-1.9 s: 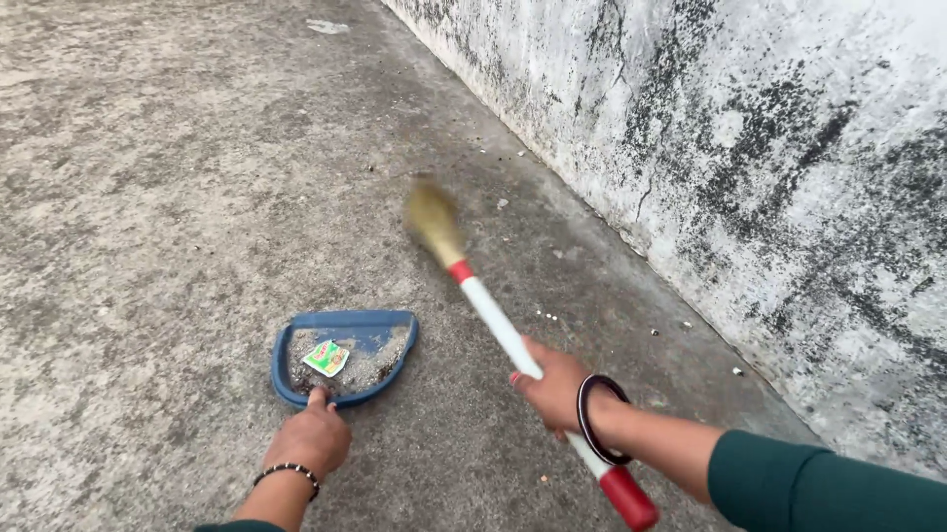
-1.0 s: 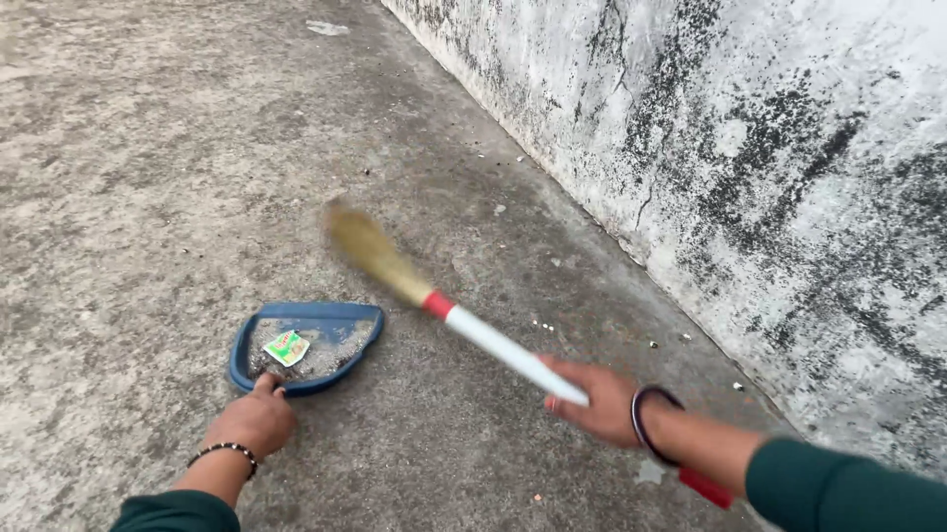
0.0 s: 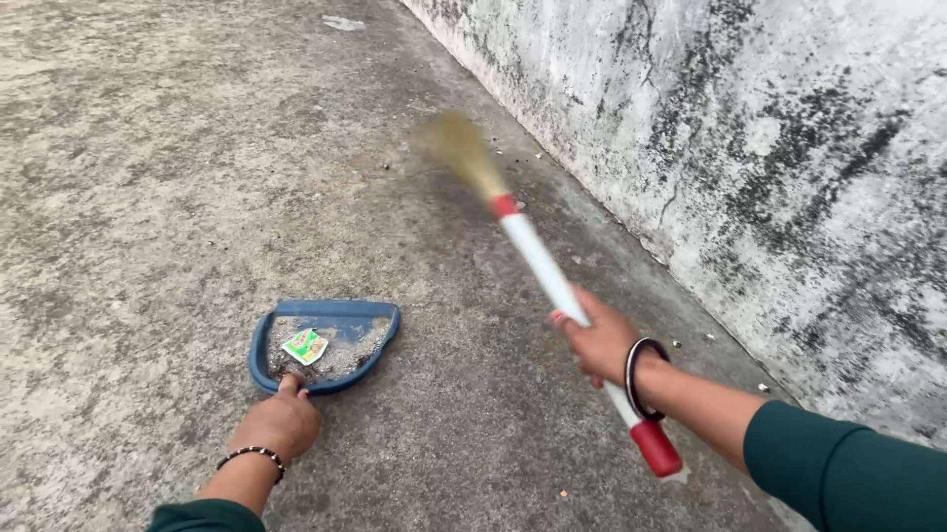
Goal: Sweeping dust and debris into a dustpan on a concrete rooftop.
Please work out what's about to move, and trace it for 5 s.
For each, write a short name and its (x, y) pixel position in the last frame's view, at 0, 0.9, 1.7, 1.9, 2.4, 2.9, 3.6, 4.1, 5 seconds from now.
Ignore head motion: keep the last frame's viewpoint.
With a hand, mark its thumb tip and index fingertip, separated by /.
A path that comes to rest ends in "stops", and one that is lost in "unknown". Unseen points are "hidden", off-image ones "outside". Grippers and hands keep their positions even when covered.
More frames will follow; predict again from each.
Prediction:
blue plastic dustpan: (324, 344) (340, 251) (332, 238) (317, 244) (319, 247) (399, 200) (453, 179) (468, 179) (391, 167)
grass broom with red and white handle: (527, 247) (556, 271) (533, 253) (388, 306) (442, 217) (468, 250) (510, 253) (562, 234) (538, 206)
left hand: (301, 392)/(299, 381) (322, 288)/(318, 284) (309, 280)/(309, 276) (294, 286)/(290, 284) (300, 287)/(293, 287) (384, 234)/(380, 230) (423, 200)/(419, 202) (438, 205)/(440, 189) (352, 181)/(353, 182)
right hand: (551, 323)/(547, 298) (551, 315)/(563, 307) (515, 283)/(527, 289) (408, 352)/(420, 313) (467, 257)/(468, 233) (498, 298)/(502, 269) (557, 310)/(559, 275) (617, 286)/(638, 275) (552, 247)/(553, 218)

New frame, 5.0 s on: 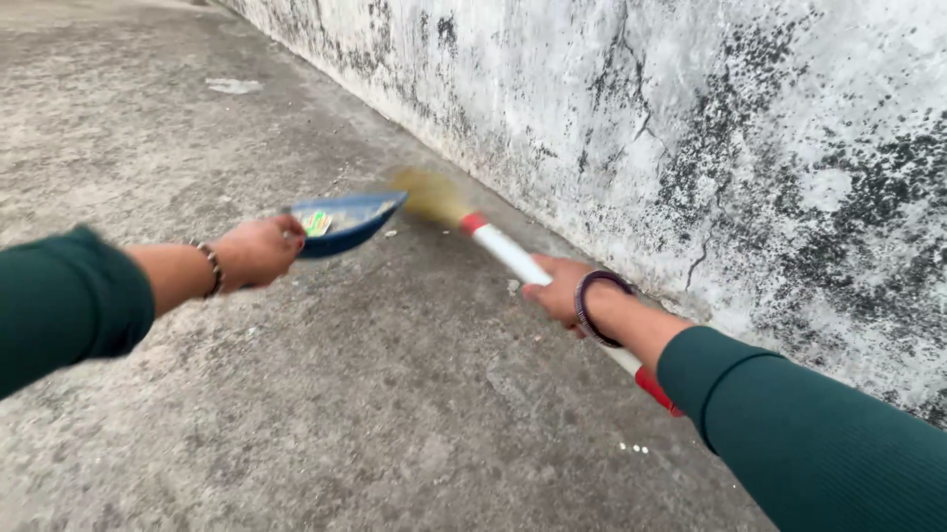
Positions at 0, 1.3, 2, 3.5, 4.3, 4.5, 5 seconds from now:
blue plastic dustpan: (343, 223) (388, 225) (312, 274) (188, 340) (180, 343) (174, 351) (179, 359)
grass broom with red and white handle: (505, 250) (486, 257) (499, 291) (535, 288) (487, 276) (370, 313) (473, 287)
left hand: (301, 243)/(303, 243) (355, 251)/(356, 248) (275, 312)/(285, 305) (155, 405)/(171, 387) (160, 408)/(171, 388) (157, 416)/(172, 402) (158, 431)/(168, 408)
right hand: (525, 292)/(521, 259) (513, 311)/(521, 268) (488, 335)/(495, 304) (513, 324)/(518, 319) (474, 304)/(483, 306) (372, 362)/(389, 333) (476, 333)/(485, 323)

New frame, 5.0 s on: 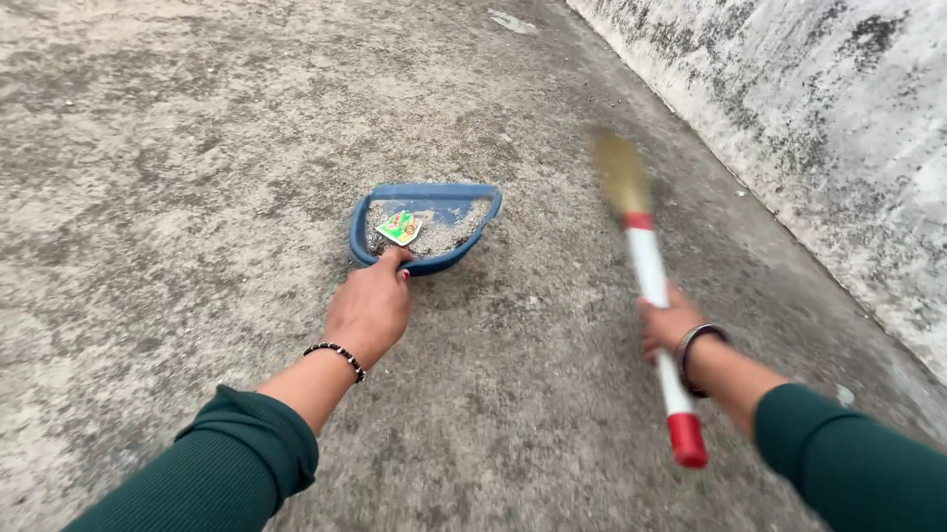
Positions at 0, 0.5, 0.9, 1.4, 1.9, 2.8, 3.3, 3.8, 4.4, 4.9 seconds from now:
blue plastic dustpan: (425, 225) (427, 210) (418, 185) (377, 160) (375, 113) (471, 143) (498, 190) (529, 189) (555, 211) (544, 211)
grass broom with red and white handle: (647, 259) (547, 266) (564, 313) (589, 220) (486, 200) (542, 203) (673, 229) (716, 278) (665, 353) (734, 353)
left hand: (401, 271)/(404, 259) (416, 255)/(418, 242) (400, 234)/(401, 220) (341, 201)/(347, 192) (358, 152)/(358, 149) (458, 181)/(456, 178) (491, 229)/(490, 228) (504, 234)/(503, 222) (539, 260)/(535, 249) (526, 261)/(525, 250)
right hand: (637, 301)/(646, 296) (604, 328)/(599, 279) (629, 370)/(621, 342) (660, 251)/(658, 227) (524, 241)/(524, 213) (573, 263)/(579, 233) (655, 290)/(690, 266) (709, 318)/(712, 331) (672, 408)/(702, 378) (723, 403)/(746, 377)

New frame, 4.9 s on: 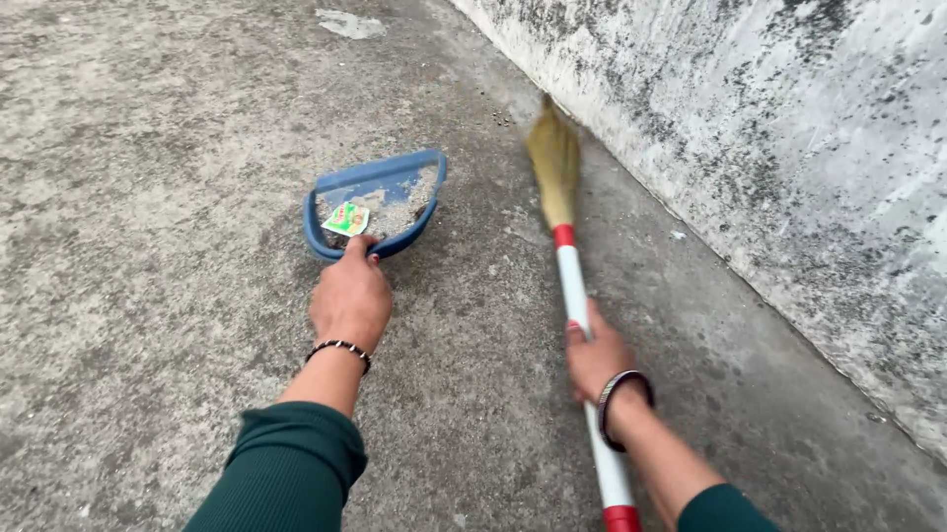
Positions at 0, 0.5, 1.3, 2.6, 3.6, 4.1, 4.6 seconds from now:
blue plastic dustpan: (374, 202) (360, 209) (375, 220) (367, 222) (351, 220) (338, 214) (338, 209)
grass broom with red and white handle: (571, 279) (569, 271) (496, 267) (474, 270) (567, 218) (526, 193) (452, 239)
left hand: (370, 256)/(370, 243) (354, 265)/(353, 251) (371, 270)/(373, 259) (368, 273)/(367, 262) (348, 275)/(347, 260) (338, 265)/(336, 254) (338, 257)/(336, 249)
right hand: (570, 324)/(586, 295) (565, 302)/(564, 294) (504, 309)/(512, 275) (487, 321)/(490, 279) (567, 256)/(564, 249) (538, 245)/(536, 232) (475, 293)/(473, 264)

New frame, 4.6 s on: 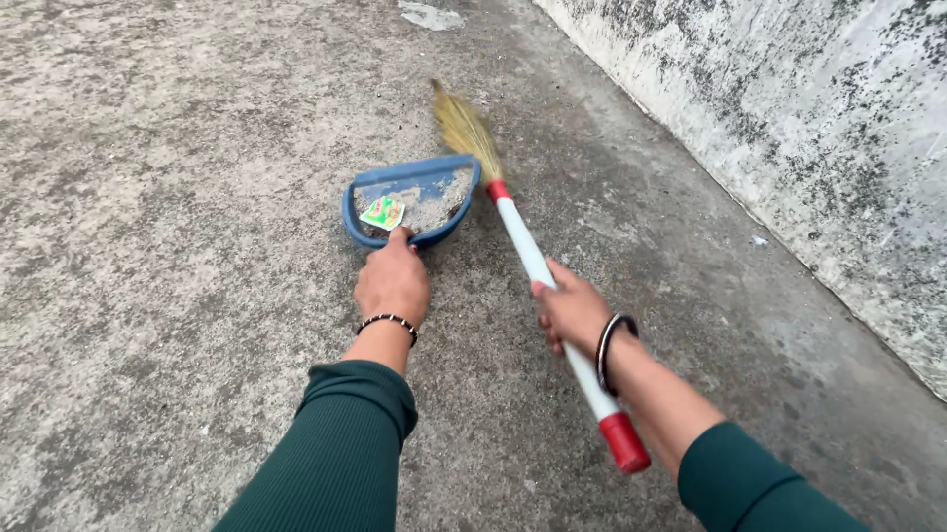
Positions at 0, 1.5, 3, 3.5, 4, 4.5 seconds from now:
blue plastic dustpan: (411, 199) (453, 124) (352, 156) (357, 141) (317, 154) (256, 156)
grass broom with red and white handle: (518, 233) (569, 140) (526, 138) (412, 160) (424, 161) (448, 154)
left hand: (409, 245)/(406, 237) (435, 163)/(441, 158) (345, 198)/(344, 192) (356, 185)/(355, 180) (320, 198)/(319, 193) (260, 201)/(257, 195)
right hand: (538, 288)/(537, 260) (569, 160)/(568, 167) (508, 157)/(511, 163) (421, 189)/(427, 173) (420, 198)/(427, 190) (423, 193)/(441, 185)

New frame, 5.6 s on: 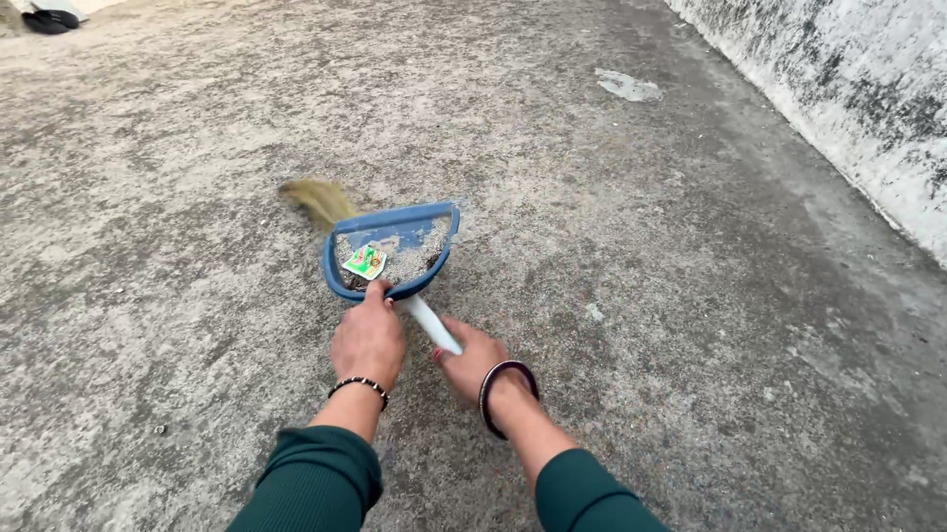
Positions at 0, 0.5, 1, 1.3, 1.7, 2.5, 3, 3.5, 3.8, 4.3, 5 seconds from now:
blue plastic dustpan: (391, 250) (371, 263) (336, 270) (352, 269) (435, 232) (409, 309) (375, 338) (382, 341) (368, 330) (377, 288) (390, 280)
grass broom with red and white handle: (413, 303) (457, 305) (523, 273) (323, 356) (491, 282) (667, 276) (551, 313) (493, 356) (689, 205) (481, 303) (694, 250)
left hand: (387, 301)/(385, 290) (373, 316)/(370, 303) (342, 325)/(338, 312) (361, 322)/(355, 308) (419, 304)/(417, 282) (392, 367)/(390, 354) (326, 388)/(341, 372) (330, 386)/(347, 365) (317, 384)/(332, 367) (353, 339)/(359, 324) (364, 327)/(368, 317)
right hand: (439, 354)/(446, 315) (464, 373)/(477, 339) (507, 323)/(518, 317) (376, 428)/(383, 397) (490, 346)/(517, 317) (657, 324)/(671, 322) (599, 389)/(606, 345) (603, 433)/(586, 383) (697, 280)/(712, 250) (511, 361)/(513, 335) (654, 309)/(669, 307)

